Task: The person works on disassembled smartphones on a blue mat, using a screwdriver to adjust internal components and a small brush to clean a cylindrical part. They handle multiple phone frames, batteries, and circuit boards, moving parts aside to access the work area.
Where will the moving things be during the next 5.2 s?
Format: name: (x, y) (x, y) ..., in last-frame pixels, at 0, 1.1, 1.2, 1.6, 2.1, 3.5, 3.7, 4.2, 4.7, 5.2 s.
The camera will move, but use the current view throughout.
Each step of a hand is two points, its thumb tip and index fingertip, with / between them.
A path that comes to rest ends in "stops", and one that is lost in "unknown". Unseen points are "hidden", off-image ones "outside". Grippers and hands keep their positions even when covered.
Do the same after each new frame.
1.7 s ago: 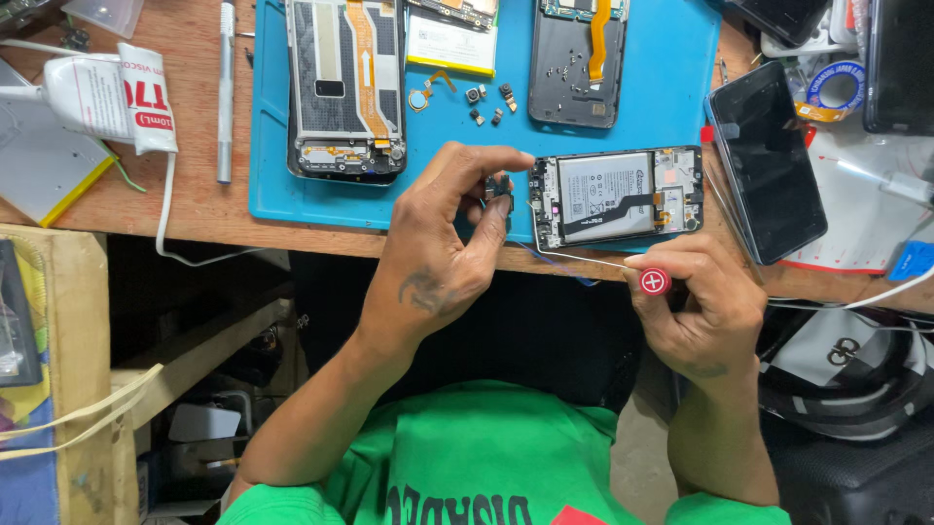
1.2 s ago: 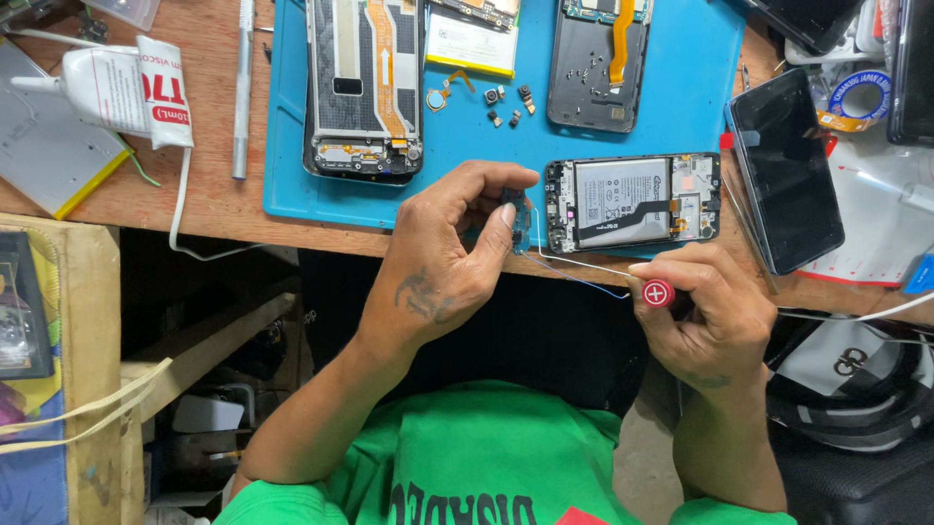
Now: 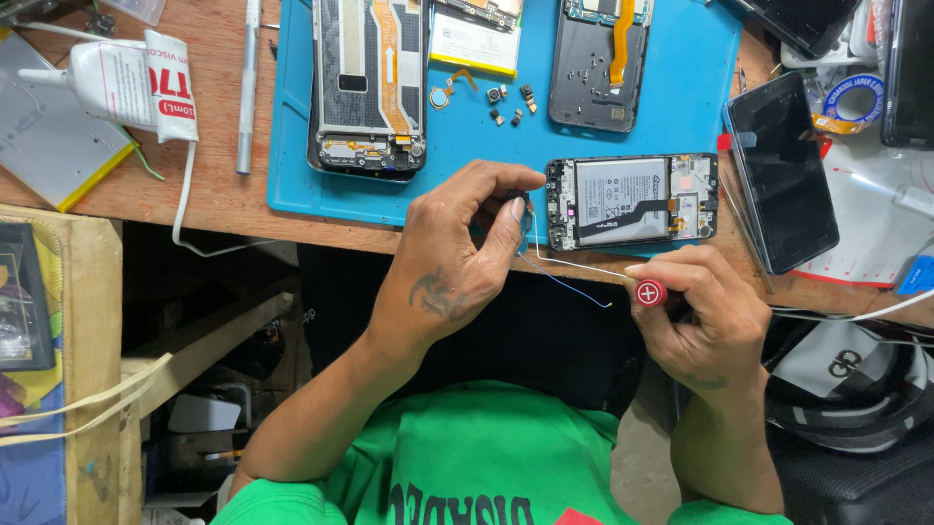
small blue circuit board with thin wires: (521, 222) (522, 224) (524, 225) hidden hidden (579, 49) (563, 42) (570, 60) stops
red-capped screwdriver: (649, 295) (646, 293) (646, 293) (644, 292) (644, 292) (825, 322) (807, 323) (786, 314) (770, 302) (719, 253)
left hand: (522, 202)/(538, 180) (526, 200)/(540, 181) (527, 200)/(540, 181) (533, 201)/(538, 185) (529, 206)/(544, 182) (599, 55)/(593, 10) (589, 51)/(589, 6) (613, 69)/outside (653, 281)/(677, 208) (645, 277)/(657, 216)
right hand: (628, 281)/(642, 267) (625, 279)/(640, 267) (626, 278)/(640, 266) (626, 278)/(638, 265) (626, 278)/(640, 266) (779, 282)/(777, 280) (767, 283)/(764, 280) (746, 283)/(750, 276) (726, 274)/(736, 261) (686, 250)/(707, 229)

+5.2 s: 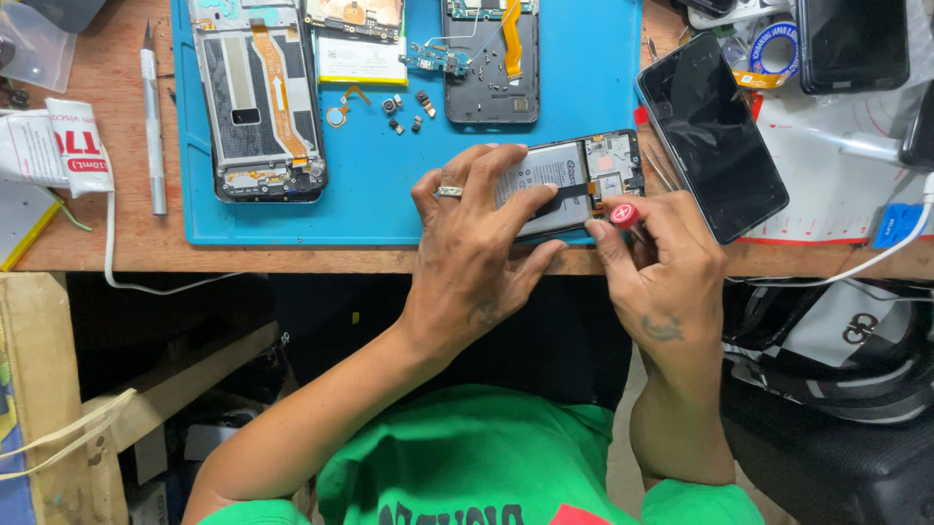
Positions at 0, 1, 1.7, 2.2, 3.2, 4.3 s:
red-capped screwdriver: (626, 220) (630, 195) (639, 192) (641, 195) (661, 207) outside
silver-white phone battery: (549, 184) (549, 184) (549, 184) (549, 184) (559, 179) (589, 31)
left hand: (556, 255)/(548, 192) (549, 238)/(534, 147) (551, 238)/(537, 148) (551, 242)/(535, 142) (562, 247)/(517, 126) (526, 250)/(498, 152)
right hand: (594, 222)/(611, 198) (591, 197)/(615, 199) (595, 194)/(618, 204) (597, 196)/(619, 209) (613, 197)/(650, 174) outside

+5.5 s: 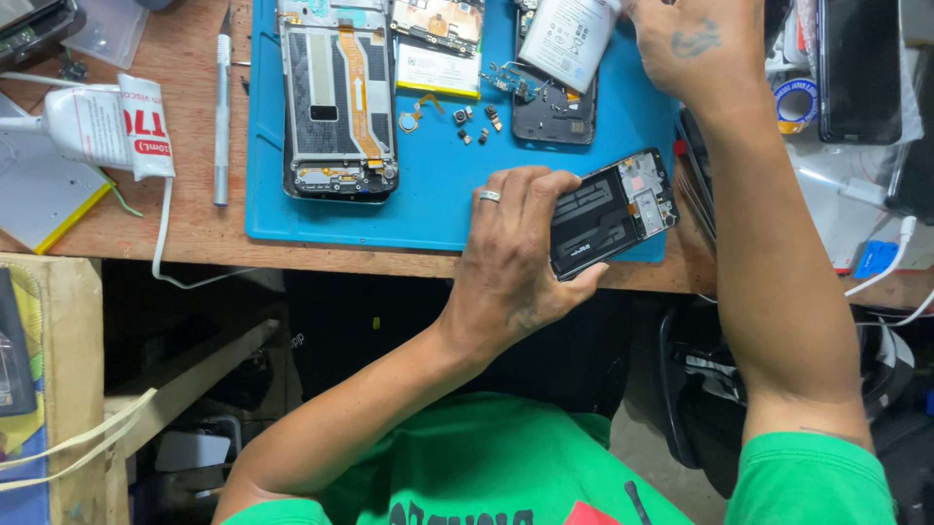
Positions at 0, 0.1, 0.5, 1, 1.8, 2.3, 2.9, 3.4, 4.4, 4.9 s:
red-capped screwdriver: hidden hidden (792, 263) (720, 262) (704, 265) stops
black phone frame: (587, 217) (592, 217) (611, 204) (611, 215) (593, 245) (586, 251) (596, 232) (603, 230) (598, 242) (593, 242)
left hand: (594, 268)/(570, 177) (595, 266)/(566, 178) (620, 271)/(569, 186) (653, 326)/(579, 219) (579, 271)/(627, 245) (551, 257)/(596, 247) (537, 248)/(579, 216) (537, 269)/(565, 219) (585, 255)/(565, 233) (570, 243)/(572, 227)

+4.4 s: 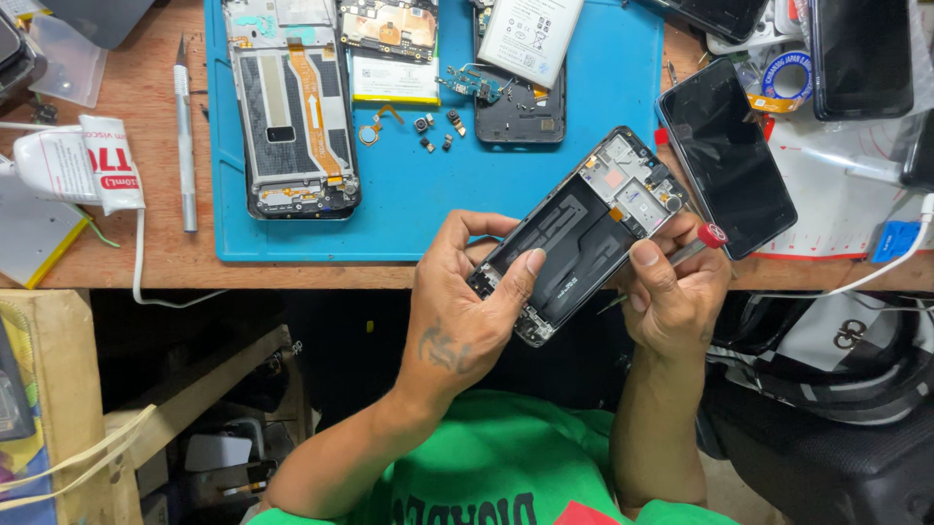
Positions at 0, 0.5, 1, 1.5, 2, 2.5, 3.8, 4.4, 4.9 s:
red-capped screwdriver: (677, 258) (673, 256) (670, 258) (679, 255) (691, 264) (678, 216) (653, 208) (607, 254) (532, 246)
black phone frame: (578, 238) (580, 237) (580, 240) (590, 237) (615, 167) (613, 112) (606, 105) stops
left hand: (537, 256)/(520, 233) (519, 245)/(529, 226) (524, 251)/(541, 231) (545, 279)/(540, 228) (609, 219)/(581, 152) (576, 206)/(570, 163) (581, 241)/(607, 210) outside outside
right hand: (645, 245)/(651, 239) (641, 243)/(639, 231) (636, 241)/(635, 226) (649, 235)/(643, 215) (645, 249)/(665, 189) (614, 228)/(646, 163) (651, 224)/(661, 201) (595, 260)/(603, 225) (535, 250)/(532, 230)

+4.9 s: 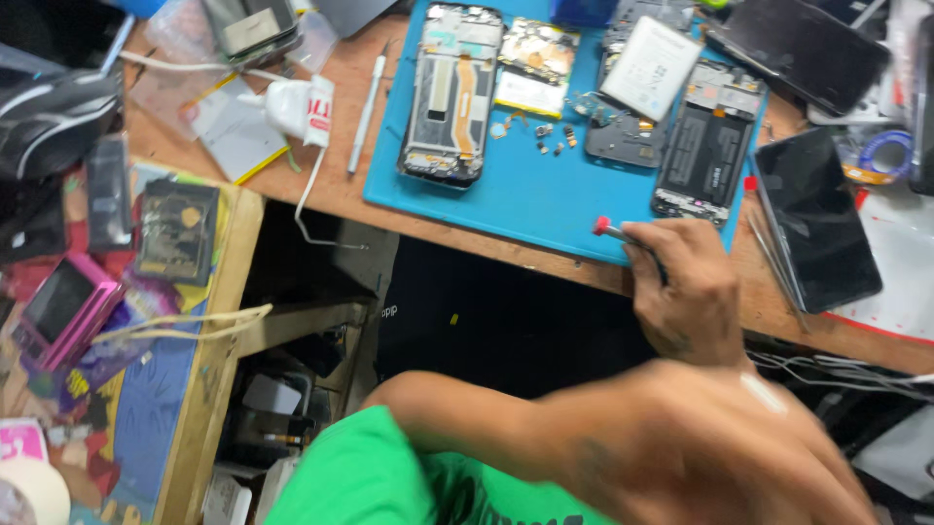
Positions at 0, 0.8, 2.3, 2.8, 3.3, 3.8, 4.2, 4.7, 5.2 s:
red-capped screwdriver: (630, 241) (694, 39) (806, 102) (771, 107) (803, 73) (710, 267) (616, 243) (591, 235) (591, 152)
silver-white phone battery: (649, 67) (664, 70) (749, 166) (728, 163) (726, 172) stops
metal tweezers: (773, 262) (773, 262) (773, 262) (773, 262) (773, 262) (773, 262) (773, 262) (790, 247) hidden
motherboard with orange flex cable: hidden hidden (654, 33) (663, 17) (676, 23) (683, 8) (656, 50) stops
left hand: (692, 447)/(772, 486) (590, 211)/(605, 188) (591, 208)/(606, 185) (672, 78)/(675, 71) (662, 63)/(678, 42) (694, 53)/(707, 35) (625, 213)/(630, 189) (589, 214)/(570, 204) (614, 189)/(609, 178)
right hand: (631, 246)/(635, 227) (640, 123)/(693, 30) (781, 133)/(784, 121) (747, 118)/(751, 111) (776, 73)/(788, 82) (704, 262)/(708, 227) (624, 244)/(641, 225) (783, 279)/(807, 267) (816, 254)/(829, 268)

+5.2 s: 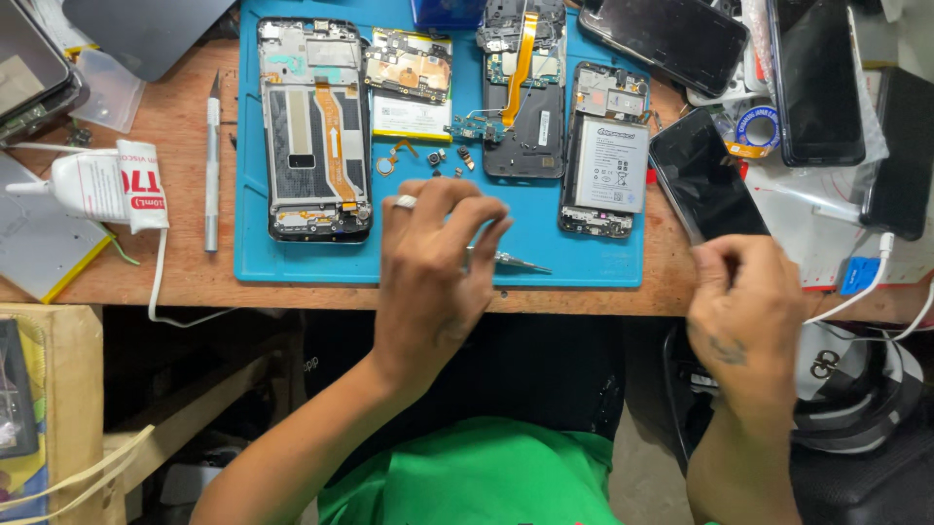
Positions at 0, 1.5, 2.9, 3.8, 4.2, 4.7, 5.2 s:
metal tweezers: hidden (614, 118) (584, 84) (614, 153) (617, 150) (623, 108) (621, 106)
left hand: (505, 225)/(497, 216) (550, 181)/(556, 131) (553, 183)/(555, 130) (550, 181)/(557, 129) (548, 189)/(559, 133) stops
right hand: (699, 243)/(711, 254) (578, 102)/(587, 95) (565, 93)/(573, 84) (599, 142)/(578, 108) (594, 116)/(583, 103) (580, 101)/(593, 94) (581, 97)/(593, 95)

